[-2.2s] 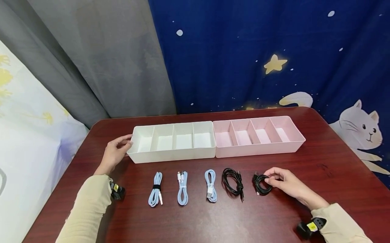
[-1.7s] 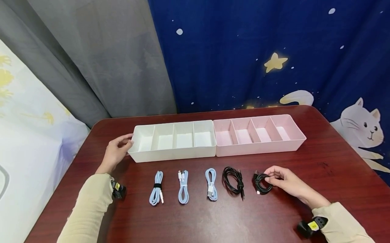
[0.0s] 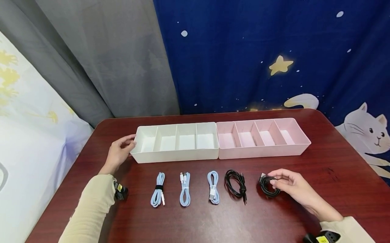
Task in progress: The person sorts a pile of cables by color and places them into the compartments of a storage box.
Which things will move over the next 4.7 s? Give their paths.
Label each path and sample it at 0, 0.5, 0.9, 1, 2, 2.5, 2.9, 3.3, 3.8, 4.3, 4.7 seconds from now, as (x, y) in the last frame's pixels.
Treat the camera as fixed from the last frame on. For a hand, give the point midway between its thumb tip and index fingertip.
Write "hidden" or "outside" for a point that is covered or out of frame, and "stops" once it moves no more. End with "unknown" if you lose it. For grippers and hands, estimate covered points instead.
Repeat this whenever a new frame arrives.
small coiled black cable: (269, 186) (268, 180) (267, 174) (267, 172) (262, 155) (260, 150) (261, 147) (259, 144) (257, 138) (254, 135) (253, 132)
right hand: (267, 179) (265, 174) (264, 169) (264, 168) (260, 150) (258, 143) (258, 141) (257, 137) (254, 132) (253, 128) (251, 125)

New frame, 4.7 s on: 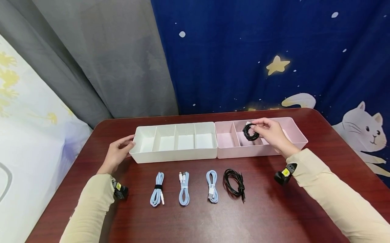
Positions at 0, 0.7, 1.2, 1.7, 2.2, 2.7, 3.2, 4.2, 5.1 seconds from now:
small coiled black cable: (251, 132) (247, 130) (245, 129) (244, 131) (243, 131) (242, 133) (244, 135) stops
right hand: (249, 125) (245, 124) (243, 124) (241, 125) (239, 126) (239, 127) stops

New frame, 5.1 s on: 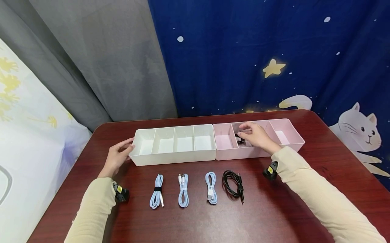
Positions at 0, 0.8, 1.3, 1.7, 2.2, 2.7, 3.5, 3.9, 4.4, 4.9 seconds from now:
right hand: (237, 131) (241, 133) (241, 137) (241, 144) (238, 154) (235, 164) (232, 169) (231, 169) (230, 171) (230, 172)

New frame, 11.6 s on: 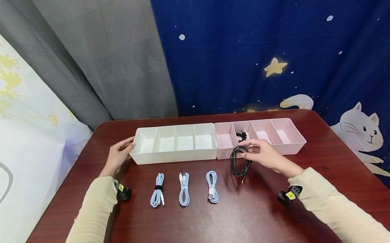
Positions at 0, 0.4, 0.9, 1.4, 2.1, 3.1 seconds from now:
large coiled black cable: (240, 162) (239, 154) (231, 147) (230, 140) (229, 135) (228, 130)
right hand: (237, 150) (236, 143) (229, 136) (229, 130) (228, 126) (226, 121)

